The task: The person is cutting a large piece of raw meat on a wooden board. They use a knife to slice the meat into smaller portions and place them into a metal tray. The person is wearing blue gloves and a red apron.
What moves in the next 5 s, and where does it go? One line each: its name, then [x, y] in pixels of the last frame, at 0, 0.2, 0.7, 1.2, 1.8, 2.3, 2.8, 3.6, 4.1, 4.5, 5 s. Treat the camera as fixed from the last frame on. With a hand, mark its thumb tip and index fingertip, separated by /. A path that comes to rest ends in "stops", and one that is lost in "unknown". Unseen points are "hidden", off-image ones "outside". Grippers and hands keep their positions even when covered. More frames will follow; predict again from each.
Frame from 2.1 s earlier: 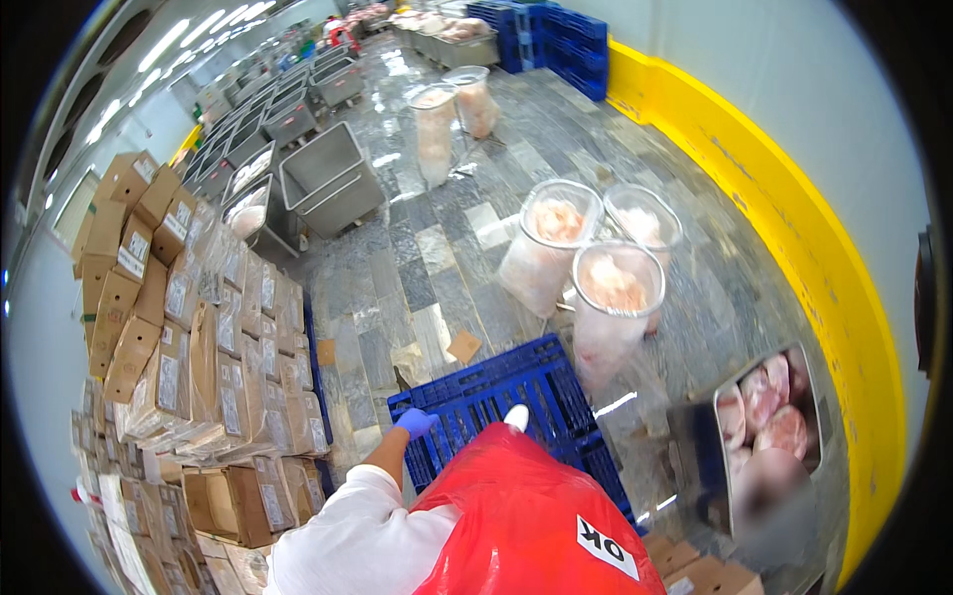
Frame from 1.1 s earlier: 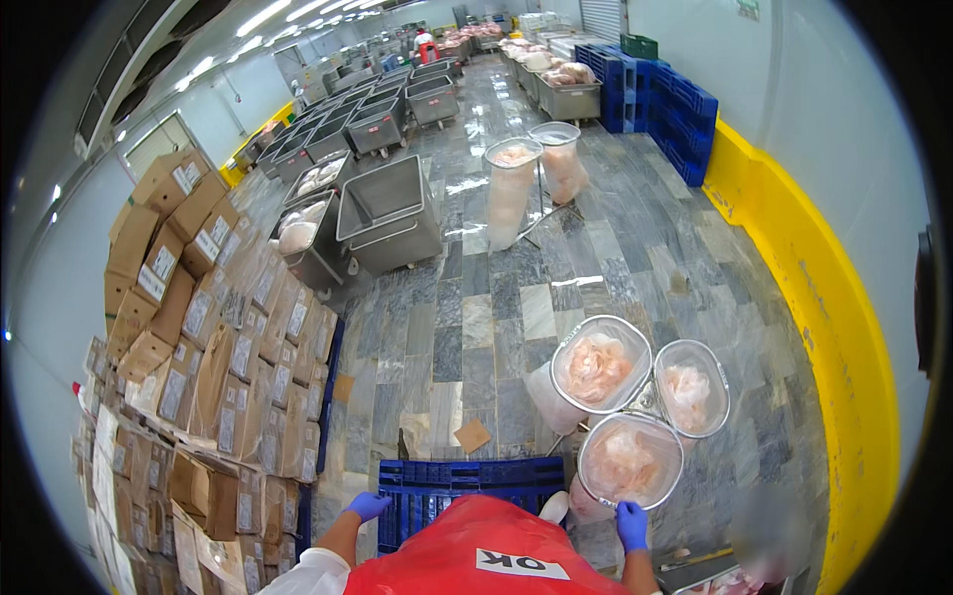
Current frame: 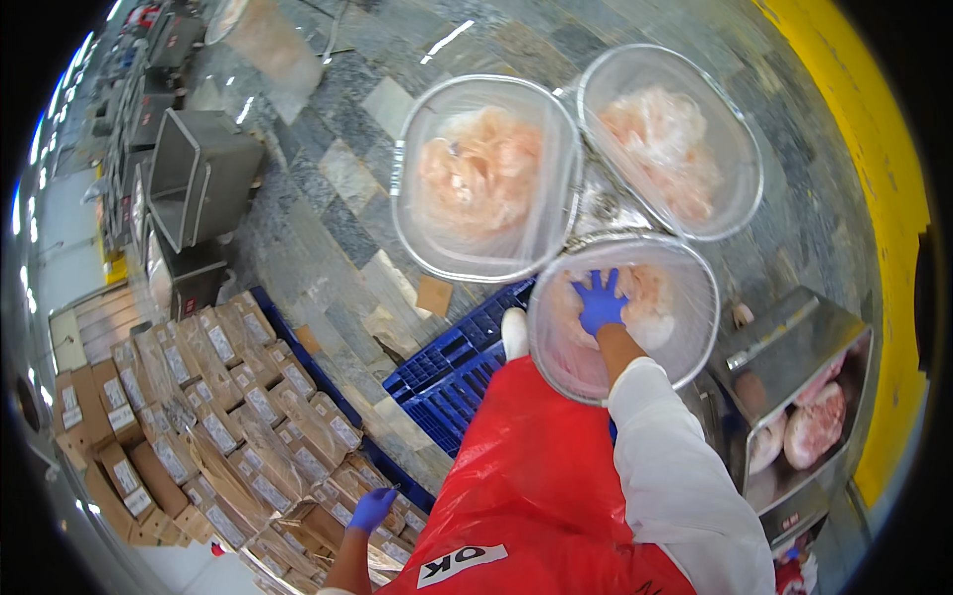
three-ring metal stand with clear waste bags: [599, 204] [607, 204] [616, 224] [543, 244] [500, 223] [535, 203] [582, 226] [554, 351] [554, 337] [543, 316] [501, 168]
left hand: [394, 493]/[389, 490] [422, 404]/[408, 388] [433, 191]/[433, 203] [439, 232]/[437, 239] [437, 198]/[437, 205] [441, 186]/[438, 194] [433, 203]/[436, 211] [407, 370]/[410, 371] [408, 378]/[403, 376] [400, 363]/[397, 360] [362, 237]/[363, 249]
right hand: [579, 314]/[574, 280] [580, 317]/[577, 286] [508, 210]/[520, 167] [494, 284]/[479, 252] [519, 221]/[503, 202] [500, 209]/[489, 197] [643, 222]/[649, 194] [648, 423]/[685, 403] [575, 233]/[570, 193] [614, 208]/[622, 174] [724, 405]/[740, 386]

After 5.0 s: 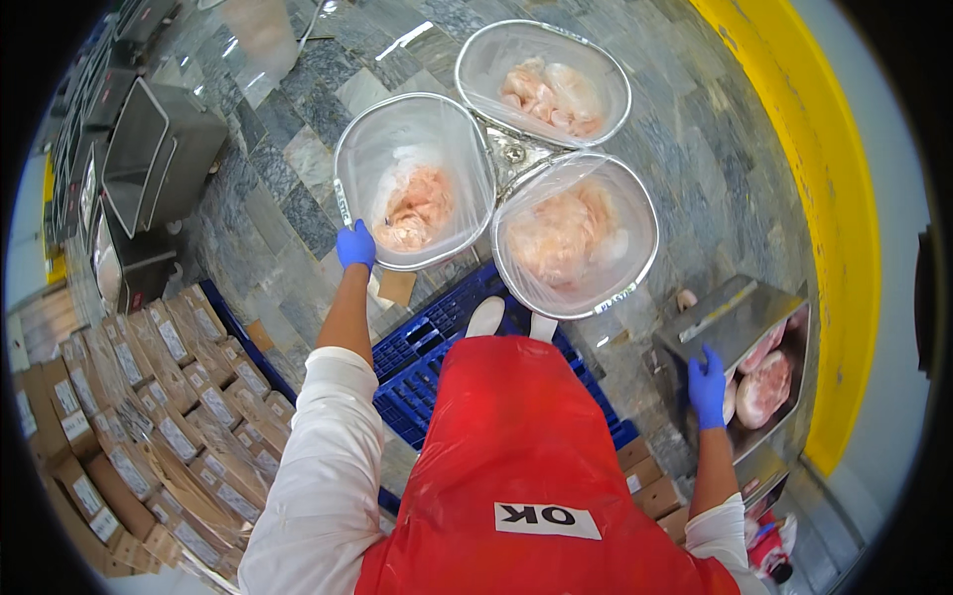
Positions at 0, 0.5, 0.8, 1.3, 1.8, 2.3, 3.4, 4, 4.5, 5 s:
three-ring metal stand with clear waste bags: [506, 164] [510, 176] [487, 183] [572, 273] [650, 448] stops
left hand: [359, 219]/[354, 232] [367, 249]/[369, 256] [355, 247]/[364, 255] [518, 279]/[506, 286] [640, 459]/[637, 446] [659, 570]/[658, 565] [629, 593]/[646, 589] [646, 594]/[653, 584] outside outside
right hand: [692, 362]/[702, 347] [612, 502]/[619, 494] [594, 532]/[602, 525] [525, 552]/[525, 545] [532, 580]/[532, 575] outside outside outside outside outside

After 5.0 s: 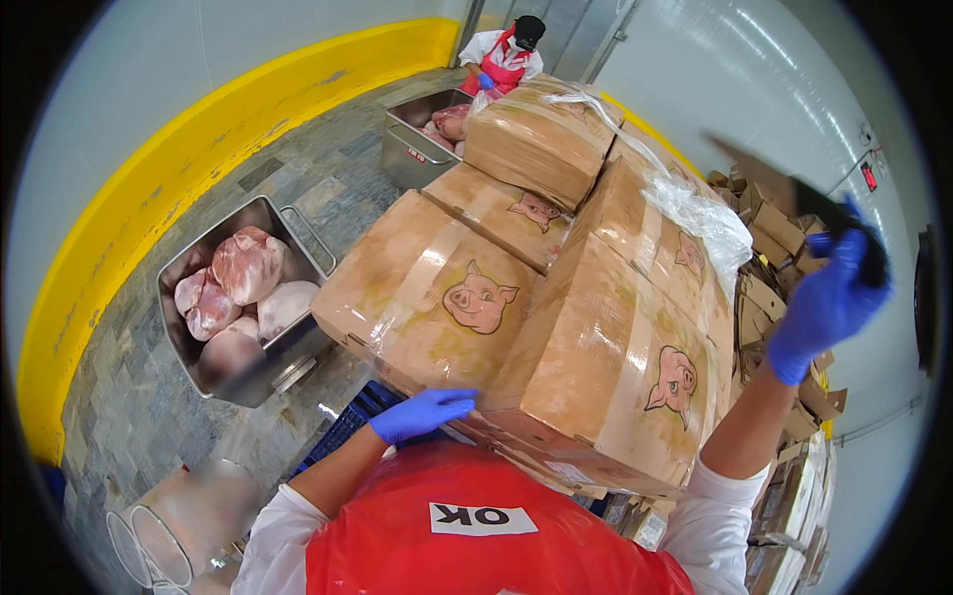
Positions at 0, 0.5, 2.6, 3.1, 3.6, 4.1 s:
black-handled knife: [797, 196] [568, 183] stops
cardboard pork box with pig logo and green stripe: [614, 369] [614, 369] [560, 430] [541, 441] [584, 432] [638, 312]
left hand: [471, 407]/[475, 394] [442, 392]/[448, 382] [417, 391]/[432, 401] [355, 399]/[377, 405] [374, 340]/[406, 349] [507, 269]/[497, 234]
right hand: [855, 230]/[859, 216] [646, 230]/[652, 224] [641, 528]/[654, 516] [642, 560]/[638, 540] [695, 539]/[691, 523] [713, 443]/[703, 434]

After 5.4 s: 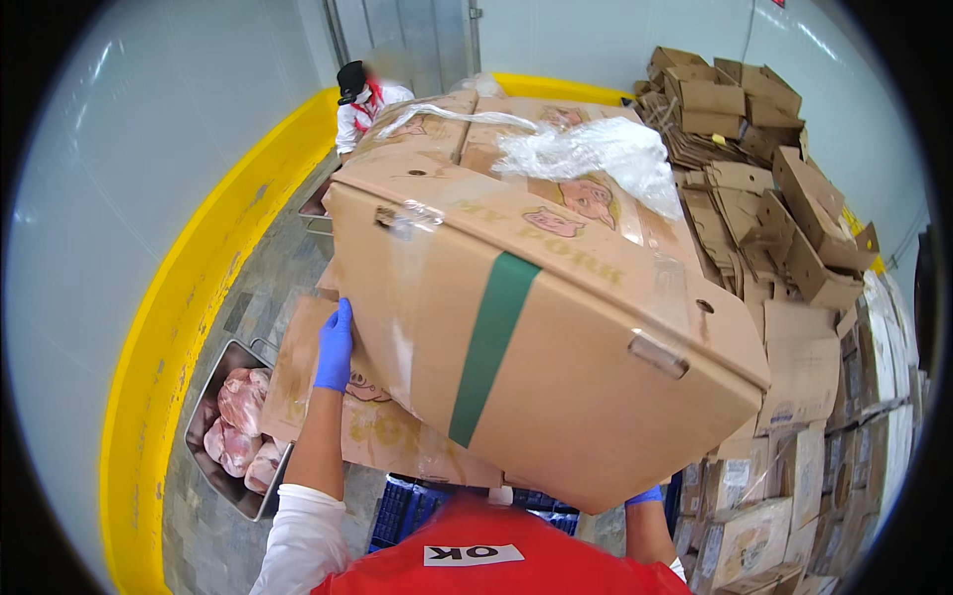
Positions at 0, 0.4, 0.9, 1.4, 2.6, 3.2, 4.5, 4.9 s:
black-handled knife: [416, 209] [416, 209] [416, 209] [416, 209] [416, 209] [416, 209] [423, 159] [501, 179]
cardboard pork box with pig logo and green stripe: [539, 327] [522, 332] [539, 315] [547, 327] [534, 380] [530, 371] [487, 375] [493, 368]
left hand: [347, 301]/[360, 309] [328, 313]/[348, 312] [336, 327]/[347, 325] [356, 300]/[373, 303] [340, 459]/[350, 437] [330, 428]/[323, 404] [349, 437]/[355, 417] [347, 433]/[351, 412]
right hand: [648, 432]/[631, 421] [677, 468]/[678, 439] [699, 403]/[711, 381] [703, 414]/[744, 390] [703, 435]/[691, 427] [687, 465]/[677, 454] [430, 109]/[429, 105] [522, 91]/[527, 103]

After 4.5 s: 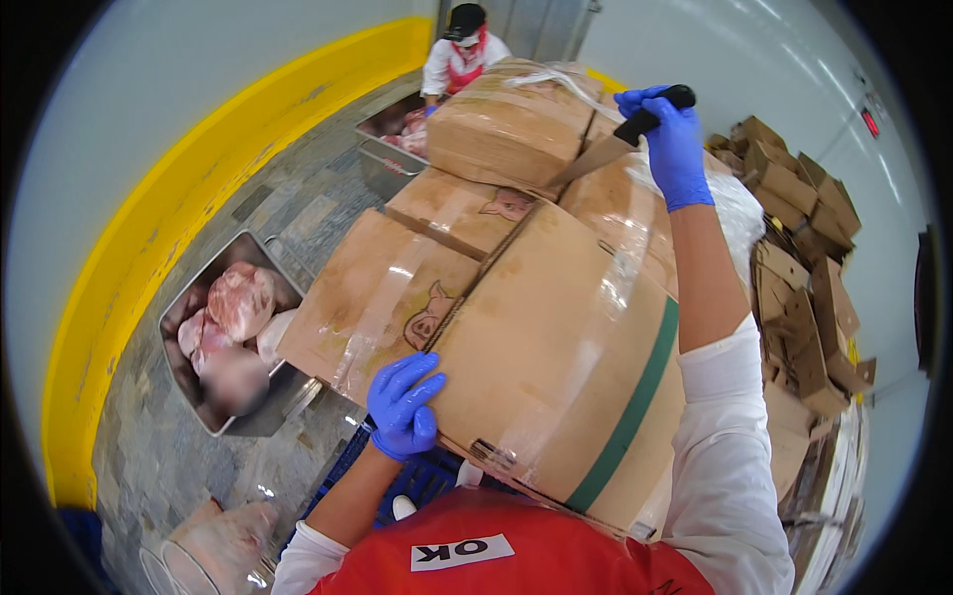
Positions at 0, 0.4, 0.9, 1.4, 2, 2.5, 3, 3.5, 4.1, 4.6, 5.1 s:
black-handled knife: [619, 140] [717, 214] [651, 228] [674, 255] [824, 354] [601, 584] outside [711, 558] [789, 570] [825, 409] [725, 153]
cardboard pork box with pig logo and green stripe: [558, 364] [569, 361] [568, 363] [566, 363] [592, 381] [585, 369] [585, 369] [585, 369] [600, 391] [597, 400] [559, 374]
left hand: [431, 401]/[442, 378] [431, 397]/[439, 371] [423, 397]/[434, 373] [428, 403]/[437, 376] [427, 386]/[439, 365] [401, 421]/[396, 390] [246, 456]/[312, 450] [243, 451]/[292, 444] [460, 371]/[431, 330] [438, 381]/[408, 355] [398, 396]/[401, 368]
right hand: [646, 100]/[643, 94] [755, 151]/[751, 161] [648, 179]/[646, 198] [700, 195]/[695, 207] [875, 308]/[863, 316] [789, 521]/[724, 545] [703, 547]/[653, 564] [770, 505]/[752, 525] unknown

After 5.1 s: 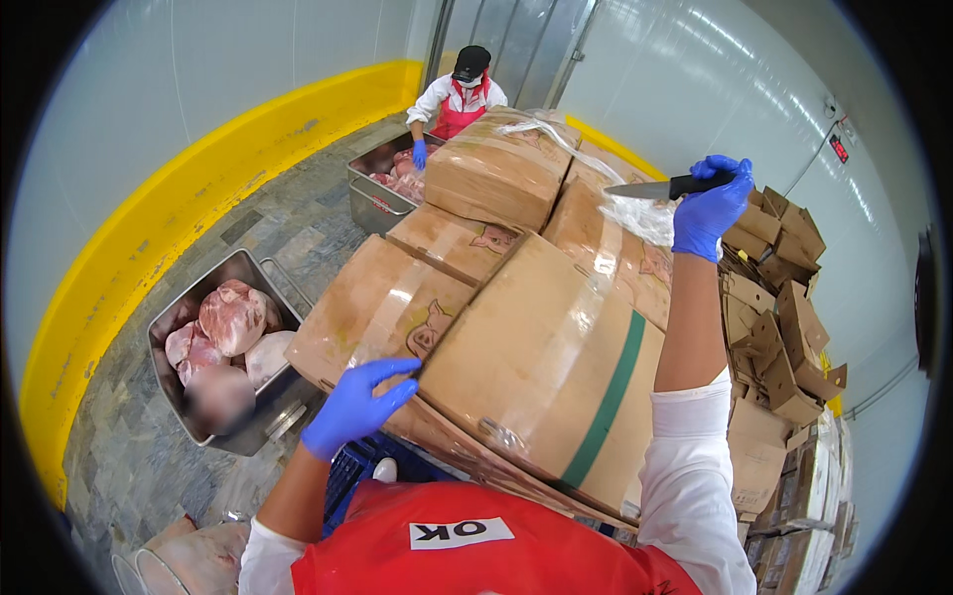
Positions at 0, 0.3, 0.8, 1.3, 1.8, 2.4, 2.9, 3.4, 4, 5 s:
black-handled knife: [670, 187] [594, 210] stops
cardboard pork box with pig logo and green stripe: [543, 372] [518, 357] [579, 381] [599, 409] [594, 407] [589, 404] [580, 399] [582, 399] [575, 398] [570, 397]
left hand: [409, 386]/[410, 364] [378, 375]/[388, 360] [455, 360]/[462, 322] [475, 290]/[466, 283] [459, 282]/[454, 288] [475, 361]/[463, 317] [457, 326]/[438, 301] [462, 300]/[441, 298] [453, 299]/[454, 316] [464, 304]/[471, 316]
right hand: [740, 166]/[710, 168] [628, 179]/[611, 186] [709, 411]/[709, 406] [661, 518]/[673, 515] [652, 524]/[668, 522] [656, 528]/[673, 518] stops

